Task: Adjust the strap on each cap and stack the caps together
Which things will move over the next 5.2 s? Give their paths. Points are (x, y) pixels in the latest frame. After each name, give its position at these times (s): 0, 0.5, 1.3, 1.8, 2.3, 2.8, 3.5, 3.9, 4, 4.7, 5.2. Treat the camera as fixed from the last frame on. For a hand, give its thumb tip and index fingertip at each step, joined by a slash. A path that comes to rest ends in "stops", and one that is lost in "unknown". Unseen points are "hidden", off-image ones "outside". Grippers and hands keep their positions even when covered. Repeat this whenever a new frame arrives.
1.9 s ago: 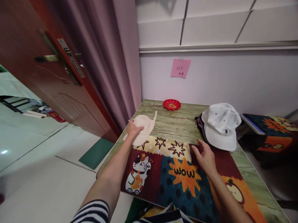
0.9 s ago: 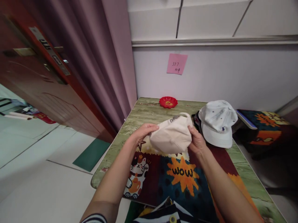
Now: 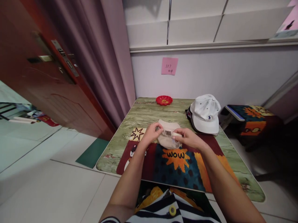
left hand: (163, 130)/(163, 130) (171, 139)/(169, 133) (173, 136)/(168, 135) (165, 130)/(163, 130) (170, 130)/(169, 131) (172, 132)/(171, 132) (174, 134)/(172, 133) (175, 134)/(172, 133) (175, 134)/(172, 133) (172, 133)/(170, 133) (172, 133)/(171, 126)
right hand: (172, 138)/(172, 138) (175, 132)/(175, 133) (174, 131)/(174, 134) (177, 133)/(176, 136) (177, 132)/(178, 135) (177, 135)/(178, 138) (176, 134)/(177, 137) (177, 133)/(178, 135) (176, 133)/(177, 135) (175, 134)/(175, 136) (173, 135)/(173, 136)

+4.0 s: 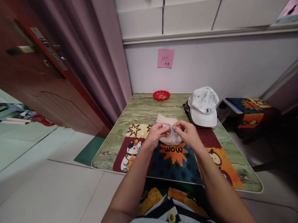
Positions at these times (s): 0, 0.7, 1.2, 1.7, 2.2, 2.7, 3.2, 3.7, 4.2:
beige baseball cap: (169, 129) (168, 129) (167, 131) (168, 129) (169, 131) (173, 133) (173, 146) (187, 114) (204, 106)
left hand: (171, 127)/(168, 127) (168, 127)/(166, 127) (168, 127)/(167, 120) (171, 131)/(169, 132) (162, 125)/(163, 123) (159, 122)/(158, 123) (152, 122)/(163, 120) (156, 125)/(163, 129) (167, 136)/(167, 137)
right hand: (173, 127)/(173, 129) (171, 128)/(171, 130) (169, 129)/(170, 130) (173, 129)/(173, 131) (186, 128)/(181, 125) (187, 130)/(183, 127) (190, 127)/(183, 127) (204, 121)/(201, 115) (214, 110)/(216, 113)

